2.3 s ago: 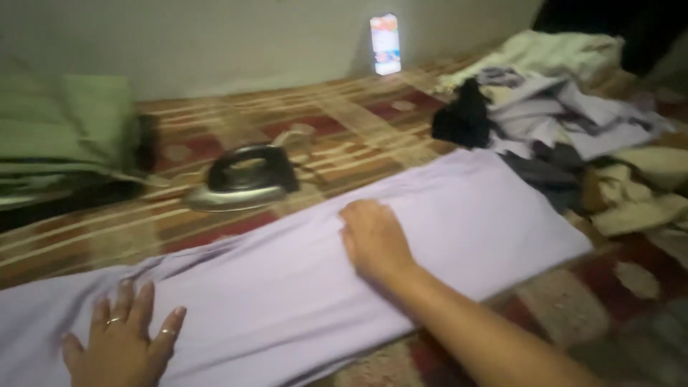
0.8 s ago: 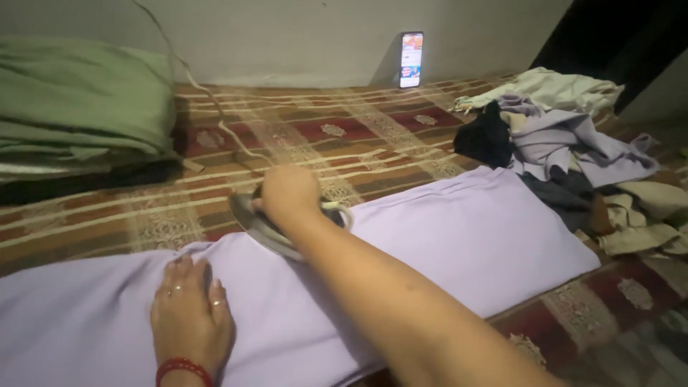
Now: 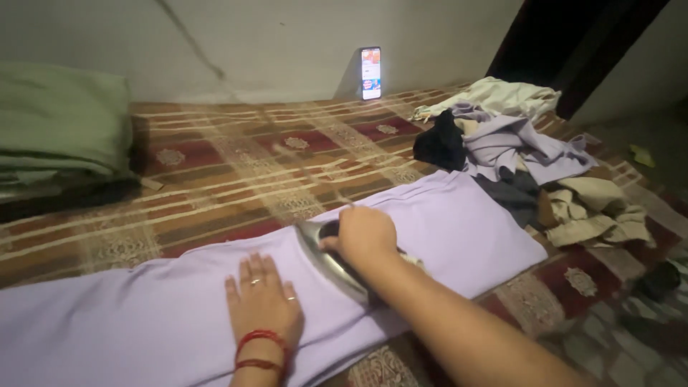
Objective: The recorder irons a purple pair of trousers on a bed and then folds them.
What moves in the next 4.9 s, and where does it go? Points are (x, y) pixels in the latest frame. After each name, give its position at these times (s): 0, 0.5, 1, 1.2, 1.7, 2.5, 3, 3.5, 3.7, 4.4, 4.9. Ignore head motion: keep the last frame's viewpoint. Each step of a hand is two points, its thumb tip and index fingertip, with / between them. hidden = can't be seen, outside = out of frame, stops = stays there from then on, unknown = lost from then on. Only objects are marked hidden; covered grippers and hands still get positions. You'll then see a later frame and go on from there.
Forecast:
purple trousers: (220, 312) (220, 312) (220, 312) (220, 312) (220, 312) (220, 312) (220, 312) (339, 290) (347, 285) (242, 340) (152, 364)
black and silver clothes iron: (344, 258) (336, 225) (399, 275) (397, 231) (390, 238) (241, 229) (257, 195) stops
left hand: (286, 285)/(261, 256) (305, 268)/(279, 238) (330, 278)/(306, 249) (375, 286)/(330, 247) (333, 279)/(313, 247) (231, 334)/(186, 296) (286, 334)/(259, 288) (477, 287)/(467, 254) (480, 287)/(474, 254) (241, 286)/(266, 298) (80, 363)/(69, 356)
right hand: (321, 248)/(351, 232) (322, 215)/(335, 191) (403, 280)/(417, 252) (398, 230)/(413, 207) (398, 243)/(402, 216) (230, 238)/(235, 204) (360, 230)/(365, 227) (500, 225)/(512, 216) (503, 227)/(525, 220) (280, 337)/(276, 275) outside/(134, 340)

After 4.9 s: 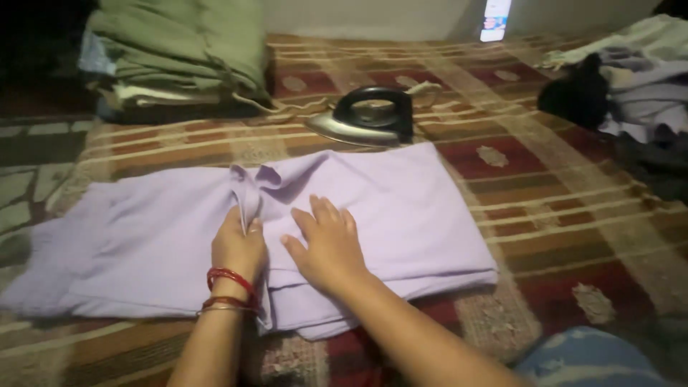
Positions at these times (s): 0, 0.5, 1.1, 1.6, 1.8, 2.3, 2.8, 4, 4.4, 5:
purple trousers: (296, 239) (255, 246) (254, 253) (263, 248) (292, 241) (335, 245) (334, 240) stops
black and silver clothes iron: (365, 118) (365, 118) (365, 118) (365, 118) (365, 118) (365, 118) (365, 118) (350, 159) (270, 198) (298, 242)
left hand: (256, 220)/(249, 215) (132, 241)/(92, 207) (257, 232)/(238, 202) (338, 230)/(317, 197) (360, 244)/(341, 202) (256, 230)/(230, 216) (229, 244)/(211, 233) (258, 196)/(240, 159) (214, 230)/(171, 207) (190, 226)/(179, 207)
right hand: (283, 240)/(294, 208) (169, 273)/(181, 228) (322, 223)/(323, 205) (412, 214)/(406, 210) (478, 198)/(467, 192) (293, 222)/(311, 195) (234, 188)/(246, 171) (323, 148)/(361, 128) (233, 193)/(270, 170) (264, 238)/(290, 209)

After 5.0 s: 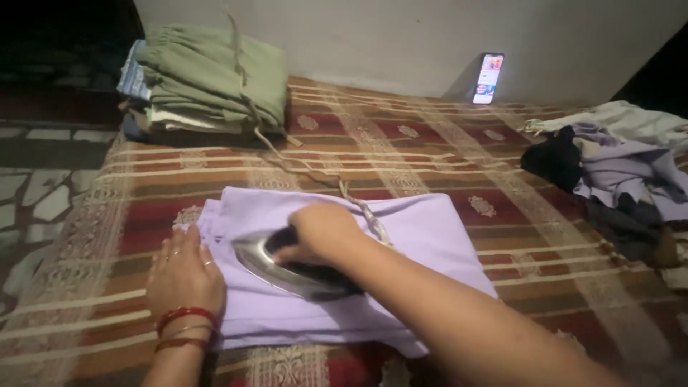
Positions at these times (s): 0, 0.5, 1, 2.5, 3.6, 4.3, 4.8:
purple trousers: (339, 274) (339, 274) (339, 274) (339, 274) (339, 274) (317, 258) (265, 256)
black and silver clothes iron: (296, 264) (293, 226) (326, 241) (449, 294) (378, 163) (372, 160) (372, 160)
left hand: (202, 243)/(191, 224) (222, 236)/(191, 220) (235, 249)/(199, 224) (329, 259)/(314, 225) (368, 267)/(329, 204) (394, 304)/(386, 254) (159, 192)/(208, 205)
right hand: (276, 259)/(300, 233) (275, 231)/(296, 198) (310, 246)/(331, 216) (453, 311)/(457, 278) (377, 208)/(376, 190) (437, 248)/(432, 213) (172, 235)/(195, 201)

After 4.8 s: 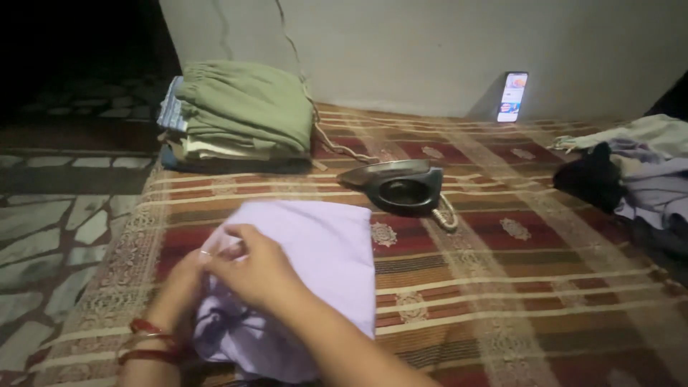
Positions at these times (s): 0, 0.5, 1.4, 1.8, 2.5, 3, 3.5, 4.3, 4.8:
purple trousers: (296, 285) (293, 281) (356, 300) stops
black and silver clothes iron: (398, 184) (398, 184) (398, 184) (399, 183) (394, 203) (368, 226) (373, 247) (442, 250) (413, 168)
left hand: (194, 223)/(238, 233) (236, 266)/(191, 252) (354, 282)/(355, 253) (353, 263)/(338, 230) (306, 263)/(283, 231) (304, 273)/(285, 244) (277, 259)/(261, 242) (316, 256)/(281, 249) (305, 271)/(289, 284)
right hand: (208, 265)/(228, 230) (343, 299)/(378, 258) (354, 296)/(360, 263) (401, 217)/(399, 199) (379, 208)/(408, 184) (337, 218)/(358, 196) (347, 251)/(373, 226) (407, 260)/(427, 235) (393, 167)/(393, 170)

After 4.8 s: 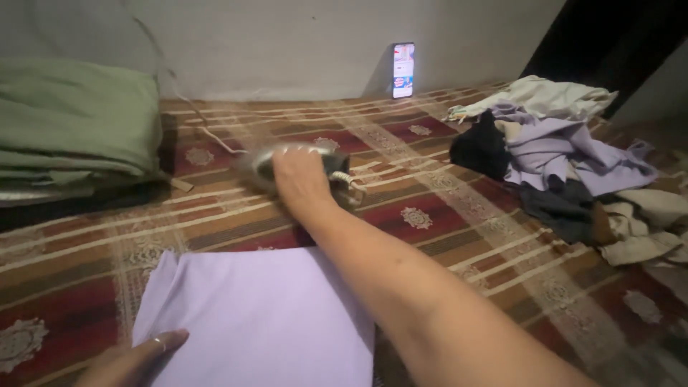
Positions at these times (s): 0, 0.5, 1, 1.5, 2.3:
purple trousers: (256, 328) (256, 331) outside outside outside
black and silver clothes iron: (299, 172) (291, 196) (291, 196) (291, 196) (314, 165)
left hand: (181, 329)/(167, 344) (190, 337)/(176, 317) outside outside (143, 200)/(97, 157)
right hand: (282, 168)/(283, 172) (336, 306)/(373, 265) (123, 331)/(16, 264) (62, 94)/(54, 55) (271, 219)/(268, 167)

